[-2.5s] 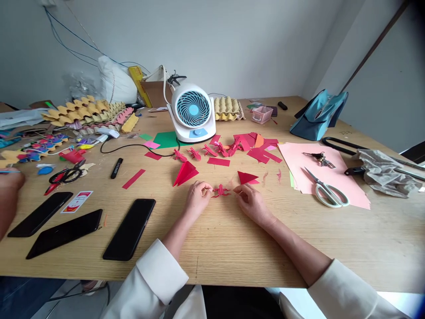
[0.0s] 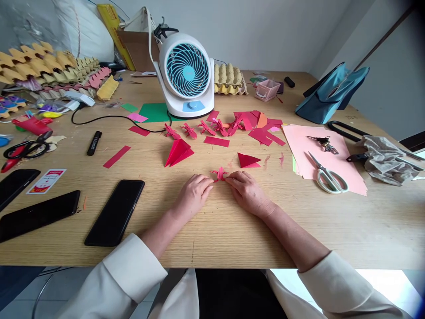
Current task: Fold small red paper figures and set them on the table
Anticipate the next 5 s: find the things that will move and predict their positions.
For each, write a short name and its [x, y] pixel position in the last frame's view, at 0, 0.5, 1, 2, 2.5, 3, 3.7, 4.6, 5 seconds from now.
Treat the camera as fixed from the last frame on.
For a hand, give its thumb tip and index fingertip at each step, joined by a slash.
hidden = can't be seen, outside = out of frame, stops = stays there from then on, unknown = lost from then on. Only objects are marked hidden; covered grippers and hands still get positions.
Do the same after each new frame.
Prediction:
small red origami frog: [220, 175] [219, 174] [219, 174] [219, 175] [221, 175] [221, 175] [221, 175] [216, 159] [218, 158]
left hand: [210, 186]/[215, 183] [211, 186]/[216, 186] [208, 191]/[218, 184] [208, 195]/[218, 185] [209, 195]/[217, 185] [204, 190]/[208, 190] [204, 185]/[206, 188] [215, 164]/[213, 161] [212, 168]/[211, 170]
right hand: [231, 185]/[222, 181] [228, 184]/[217, 177] [227, 186]/[217, 180] [226, 186]/[217, 181] [238, 182]/[227, 177] [237, 183]/[232, 184] [236, 184]/[237, 190] [242, 179]/[242, 185] [245, 177]/[248, 184]

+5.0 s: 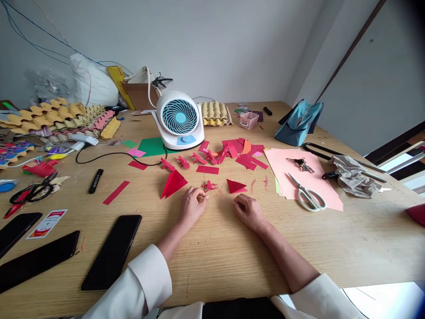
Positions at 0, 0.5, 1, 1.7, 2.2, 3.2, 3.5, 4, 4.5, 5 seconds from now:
small folded red paper triangle: [234, 186] [234, 186] [228, 187] [217, 204] [220, 210] [225, 216] [226, 215] [226, 218] [227, 232] [229, 238]
left hand: [205, 196]/[204, 198] [207, 196]/[204, 199] [206, 195]/[204, 196] [213, 201]/[212, 205] [216, 206]/[215, 209] [218, 209]/[217, 216] [217, 208]/[214, 215] [216, 213]/[218, 216] [216, 218]/[219, 222] [224, 235]/[225, 233]
right hand: [234, 203]/[237, 210] [244, 193]/[247, 201] [233, 185]/[237, 190] [216, 211]/[224, 209] [220, 209]/[226, 213] [228, 209]/[230, 215] [230, 206]/[233, 213] [229, 216]/[226, 211] [230, 224]/[230, 227] [229, 232]/[231, 233]

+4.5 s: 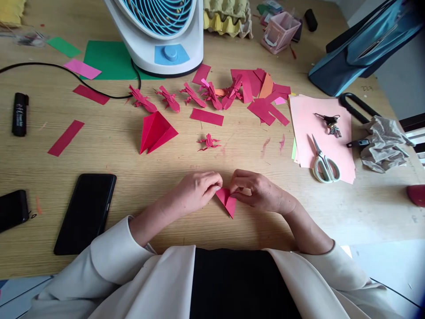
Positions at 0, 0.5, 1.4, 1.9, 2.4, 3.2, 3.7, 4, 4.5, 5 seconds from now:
left hand: [215, 185]/[219, 190] [224, 203]/[224, 201] [229, 201]/[229, 194] [230, 197]/[228, 195] [220, 188]/[219, 190] [219, 186]/[215, 187] [216, 183]/[214, 187] [215, 183]/[213, 187] [212, 198]/[223, 190] [210, 205]/[224, 194]
right hand: [233, 195]/[233, 198] [231, 202]/[232, 202] [238, 201]/[240, 200] [233, 204]/[236, 201] [230, 199]/[241, 199] [234, 194]/[240, 199] [235, 193]/[240, 198] stops

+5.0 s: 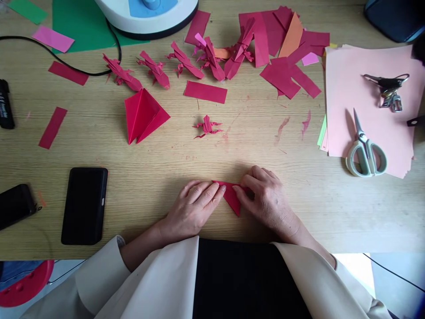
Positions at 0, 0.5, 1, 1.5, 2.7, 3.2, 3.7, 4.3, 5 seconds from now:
small folded red paper triangle: [232, 197] [231, 196] [233, 195] [234, 195] [236, 207] [232, 189] [228, 172] [228, 176] [231, 179]
left hand: [208, 203]/[225, 189] [208, 203]/[226, 190] [206, 206]/[227, 190] [228, 216]/[231, 189] [226, 202]/[223, 201] [237, 199]/[227, 192] [229, 178]/[214, 184] [228, 178]/[212, 187] [228, 182]/[213, 190]
right hand: [237, 185]/[246, 194] [238, 186]/[245, 194] [241, 184]/[246, 192] [241, 182]/[246, 188] [262, 193]/[262, 185] [234, 206]/[240, 195] [229, 179]/[236, 175] [229, 180]/[235, 180] [229, 185]/[233, 182]

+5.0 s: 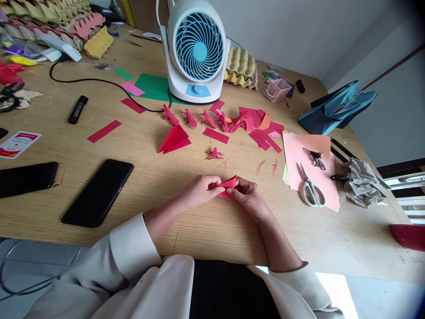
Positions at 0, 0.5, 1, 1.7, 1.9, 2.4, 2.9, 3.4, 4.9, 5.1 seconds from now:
small folded red paper triangle: [228, 187] [222, 187] [229, 183] [229, 186] [229, 186] [231, 182] [231, 184] [236, 183] stops
left hand: [226, 188]/[214, 194] [227, 187]/[227, 187] [227, 181]/[223, 184] [229, 186]/[226, 187] [228, 185]/[225, 186] [229, 186]/[224, 188] [227, 186]/[221, 191] [226, 185]/[220, 188] [225, 184]/[216, 189] [225, 184]/[216, 189]
right hand: [227, 189]/[229, 191] [225, 191]/[229, 194] [231, 187]/[232, 192] [229, 191]/[231, 194] [228, 191]/[231, 194] [233, 184]/[235, 189] [229, 184]/[230, 189] [236, 180]/[238, 188] [232, 183]/[234, 189] [241, 178]/[241, 187]

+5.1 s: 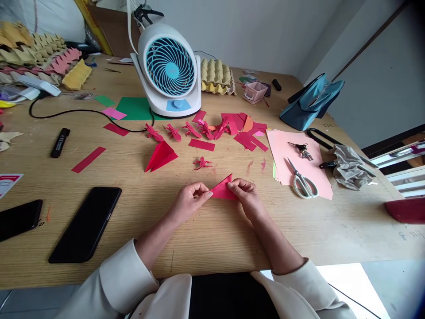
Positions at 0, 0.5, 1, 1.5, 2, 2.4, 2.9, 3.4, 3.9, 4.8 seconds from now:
small folded red paper triangle: [224, 189] [216, 196] [217, 202] [216, 208] [219, 204] [220, 197] [219, 199] [218, 201] [218, 200] [216, 193]
left hand: [214, 192]/[206, 199] [216, 194]/[209, 200] [214, 198]/[209, 204] [213, 201]/[209, 206] [213, 195]/[210, 201] [212, 191]/[207, 197] [210, 191]/[207, 195] [210, 193]/[206, 196] [208, 190]/[202, 195] [203, 182]/[202, 184]
right hand: [229, 184]/[231, 192] [216, 195]/[219, 198] [226, 186]/[228, 190] [219, 194]/[223, 197] [224, 188]/[228, 199] [217, 197]/[225, 201] [220, 197]/[228, 203] [220, 202]/[232, 207] [221, 202]/[231, 206] [224, 191]/[228, 198]

